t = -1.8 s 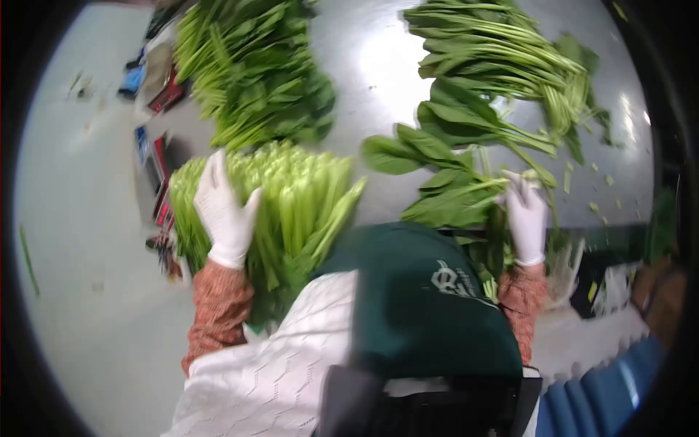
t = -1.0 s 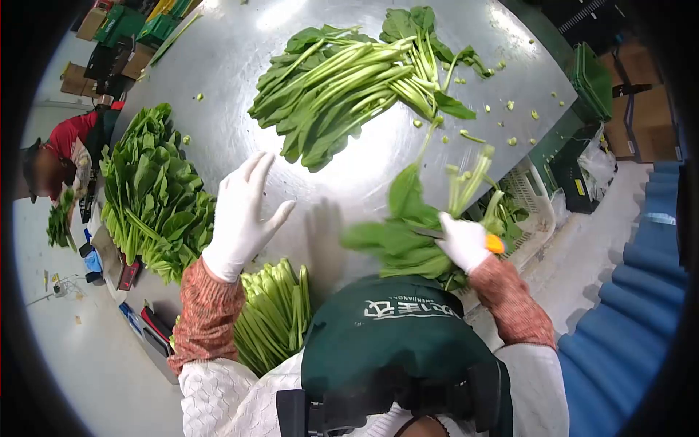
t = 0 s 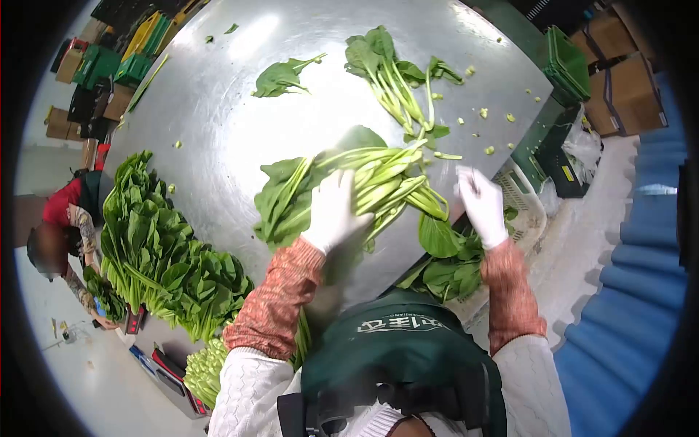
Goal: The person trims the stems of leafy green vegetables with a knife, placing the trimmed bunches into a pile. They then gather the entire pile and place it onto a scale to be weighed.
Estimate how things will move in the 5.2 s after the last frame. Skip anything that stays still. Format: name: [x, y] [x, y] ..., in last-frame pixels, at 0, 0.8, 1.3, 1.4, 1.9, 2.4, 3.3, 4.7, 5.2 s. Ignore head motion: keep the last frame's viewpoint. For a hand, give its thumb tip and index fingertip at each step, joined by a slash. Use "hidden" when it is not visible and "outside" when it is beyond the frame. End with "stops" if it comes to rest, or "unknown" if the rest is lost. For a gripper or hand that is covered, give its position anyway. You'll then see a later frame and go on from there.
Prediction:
knife with orange handle: hidden hidden [488, 251] [498, 217] [490, 208] [477, 194] hidden hidden [454, 156]
loose heap of long-stemmed greens: [344, 191] [317, 204] stops
bunch of thick-stemmed greens: hidden [360, 187] [429, 228] [421, 225] [362, 223] [363, 195] [262, 222] [241, 244] [210, 203]
left hand: [369, 215]/[350, 170] [420, 184]/[423, 163] [452, 245]/[441, 220] [436, 246]/[428, 220] [372, 228]/[370, 208] [387, 204]/[397, 174] [283, 210]/[274, 199] [175, 241]/[171, 199] [235, 188]/[222, 179]
right hand: [461, 181]/[459, 170] [471, 178]/[466, 155] [494, 194]/[481, 192] [490, 185]/[479, 181] [411, 130]/[419, 122] [439, 179]/[426, 168] [417, 168]/[422, 165] [479, 181]/[471, 175] [421, 126]/[420, 123]

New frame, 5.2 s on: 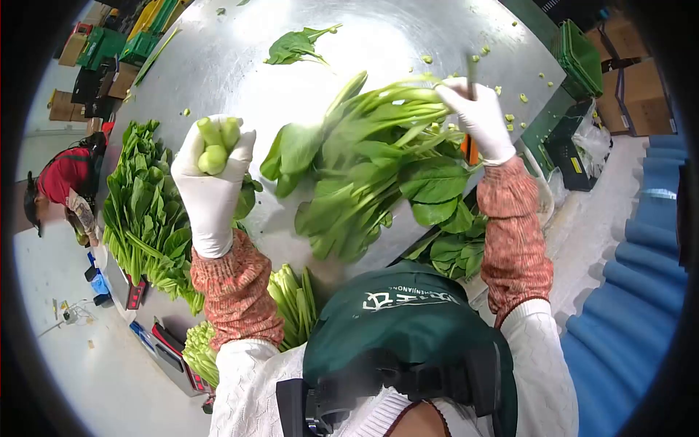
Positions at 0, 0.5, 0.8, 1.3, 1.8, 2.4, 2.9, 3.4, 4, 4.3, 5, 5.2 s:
knife with orange handle: [471, 122] [531, 138] [562, 210] [547, 216] [540, 215] [533, 214] [500, 246] [569, 202] hidden hidden [464, 154] [462, 189]
bunch of thick-stemmed greens: [222, 151] [307, 151] [389, 171] [438, 211] [392, 188] [396, 189] [424, 249] [297, 227] [239, 257] [240, 250] [322, 233] [331, 212]
left hand: [249, 135]/[237, 126] [338, 129]/[334, 108] [416, 192]/[435, 162] [439, 212]/[462, 178] [438, 205]/[463, 185] [437, 211]/[463, 183] [436, 285]/[441, 205] [216, 229]/[207, 175] [143, 266]/[134, 213] [212, 206]/[195, 177] [362, 229]/[373, 206] [396, 232]/[409, 208]
right hand: [439, 90]/[437, 89] [502, 103]/[500, 86] [507, 221]/[504, 185] [487, 205]/[491, 171] [488, 190]/[484, 173] [506, 199]/[498, 167] [445, 267]/[462, 229] [552, 178]/[554, 165] [493, 161]/[490, 147] [524, 176]/[528, 159] [433, 152]/[432, 157] [426, 192]/[431, 182]

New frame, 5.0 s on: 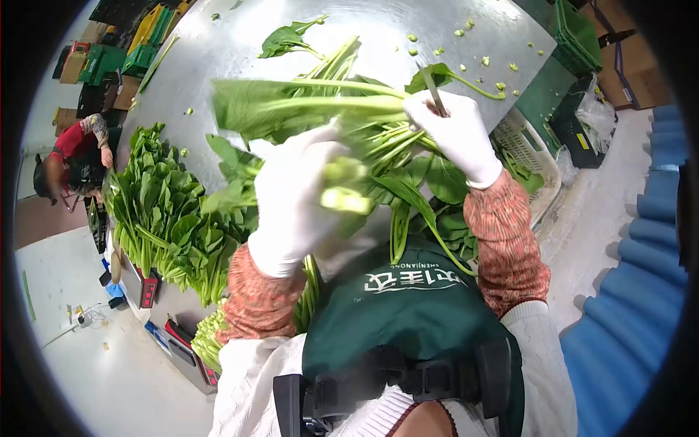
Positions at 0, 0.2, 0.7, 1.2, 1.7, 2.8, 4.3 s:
knife with orange handle: [440, 106] [436, 132] [469, 164] [492, 189] [484, 183] [479, 191] [455, 121]
bunch of thick-stemmed greens: [300, 184] [309, 165] [360, 162] [209, 190] [140, 311] [210, 253] hidden
left hand: [341, 181]/[346, 152] [376, 183]/[383, 154] [401, 187]/[407, 166] [70, 215]/[68, 158] [75, 336]/[72, 325] [170, 268]/[175, 279] [207, 160]/[209, 139]
right hand: [407, 106]/[411, 114] [398, 136]/[406, 130] [444, 147]/[438, 106] [500, 124]/[486, 114] [486, 124]/[474, 116] [478, 133]/[467, 127] [440, 116]/[434, 107]

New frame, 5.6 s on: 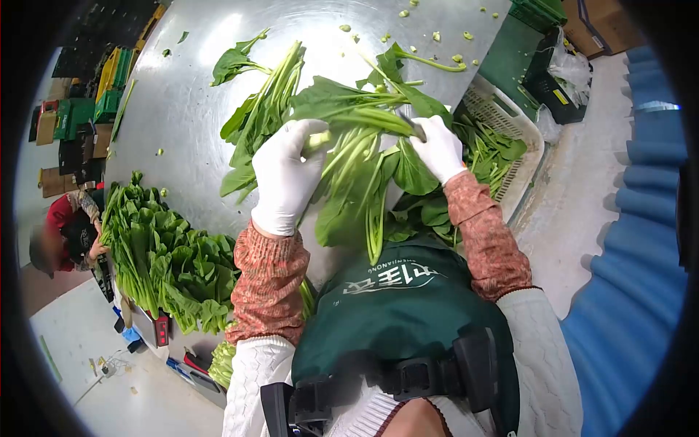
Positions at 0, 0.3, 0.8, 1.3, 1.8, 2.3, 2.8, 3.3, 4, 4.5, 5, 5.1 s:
knife with orange handle: hidden [426, 145] [418, 137] [413, 132] [387, 129] [427, 118] [406, 151] [420, 220] [386, 170] [448, 115] [439, 123] [476, 132]
loose heap of long-stemmed greens: [355, 175] [355, 175] [355, 175] [355, 175] [355, 175] [355, 175] [355, 175] [355, 175] [355, 175] [355, 175] [375, 139] [410, 144]
bunch of thick-stemmed greens: [295, 151] [301, 138] [346, 142] [226, 186] [265, 168] [315, 182] [343, 165] [217, 208] [294, 177] [348, 242] [296, 231] [284, 219]
left hand: [320, 139]/[321, 122] [354, 149]/[371, 109] [352, 149]/[350, 123] [237, 161]/[230, 146] [281, 165]/[276, 161] [332, 174]/[329, 155] [351, 170]/[345, 146] [180, 186]/[176, 161] [325, 170]/[311, 150] [366, 260]/[380, 224] [314, 247]/[316, 220] [299, 233]/[298, 209]
right hand: [410, 136]/[414, 125] [399, 147]/[395, 125] [449, 124]/[443, 123] [410, 134]/[414, 133] [377, 139]/[371, 122] [381, 127]/[384, 118] [402, 135]/[386, 114] [383, 238]/[366, 224] [356, 174]/[349, 161] [425, 107]/[415, 102] [373, 129]/[369, 99] [416, 135]/[411, 105]

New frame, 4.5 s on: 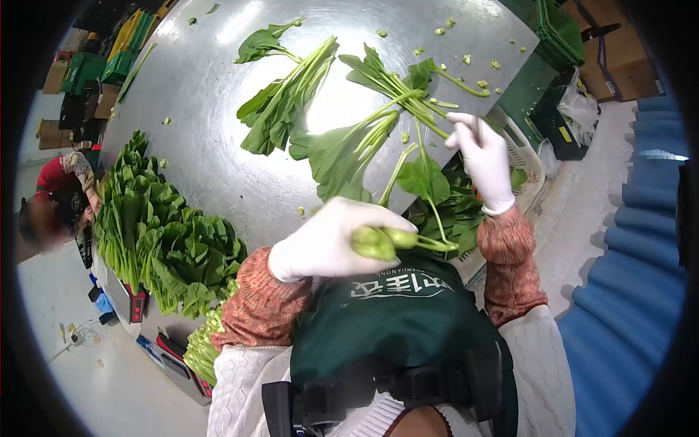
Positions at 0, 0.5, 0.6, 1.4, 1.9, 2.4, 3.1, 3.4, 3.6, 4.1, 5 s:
knife with orange handle: [477, 137] [460, 143] [493, 158] [384, 68] [396, 76] [397, 142] [327, 70] [305, 51] [380, 79] [370, 106] [351, 164]
loose heap of long-stemmed greens: [355, 147] [390, 142] [422, 152] [433, 209] [433, 209] [433, 209] [433, 209] [433, 209] [433, 209] [433, 209] hidden
bunch of thick-stemmed greens: [374, 243] [315, 224] [303, 210] [248, 171] [256, 111] [337, 132] [151, 221] [164, 219] [166, 250] [119, 288] hidden
small leafy sprig: [263, 44] [263, 44] [263, 44] [263, 44] [263, 44] [263, 44] [261, 42] [242, 95] [305, 142] [320, 141] [320, 141]
small cluster of slender greens: [284, 101] [284, 101] [284, 101] [278, 69] hidden hidden hidden hidden hidden hidden hidden
left hand: [389, 263]/[409, 229] [332, 243]/[339, 216] [318, 226]/[320, 202] [265, 178]/[262, 162] [321, 118]/[330, 81] [351, 141]/[348, 108] [93, 223]/[91, 206] [107, 217]/[106, 206] [106, 242]/[107, 225] [108, 350]/[102, 348] [304, 345]/[251, 335]
right hand: [458, 126]/[448, 119] [395, 136]/[396, 106] [435, 149]/[435, 120] [334, 45]/[338, 45] [351, 79]/[347, 82] [410, 115]/[408, 111] [270, 39]/[287, 24] [264, 98]/[258, 85] [349, 100]/[336, 97] [477, 150]/[470, 126] [348, 168]/[330, 138]

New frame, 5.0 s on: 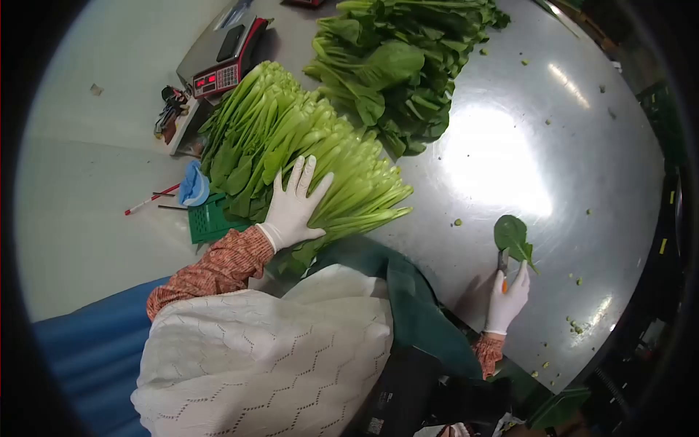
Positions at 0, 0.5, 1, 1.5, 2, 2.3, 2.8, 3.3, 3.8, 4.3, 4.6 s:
knife with orange handle: [503, 275] [494, 295] [494, 295] hidden hidden hidden hidden hidden hidden hidden hidden
large pile of trimmed leafy greens: [399, 60] [399, 60] [399, 60] [403, 45] [405, 43] [409, 36] [413, 27] [423, 1] outside outside outside
left hand: [321, 234]/[329, 173] [321, 229]/[331, 167] [318, 227]/[330, 170] [229, 188]/[263, 161] [337, 55]/[346, 80] [335, 50]/[356, 72] [344, 30]/[368, 44] outside/[390, 13] outside outside outside
right hand: [502, 274]/[526, 261] [372, 240]/[380, 231] [379, 167]/[385, 156] [366, 48]/[348, 29] [351, 105]/[351, 60] [366, 96]/[357, 63] [382, 63]/[370, 39] [405, 28]/[395, 7] outside outside [439, 6]/outside

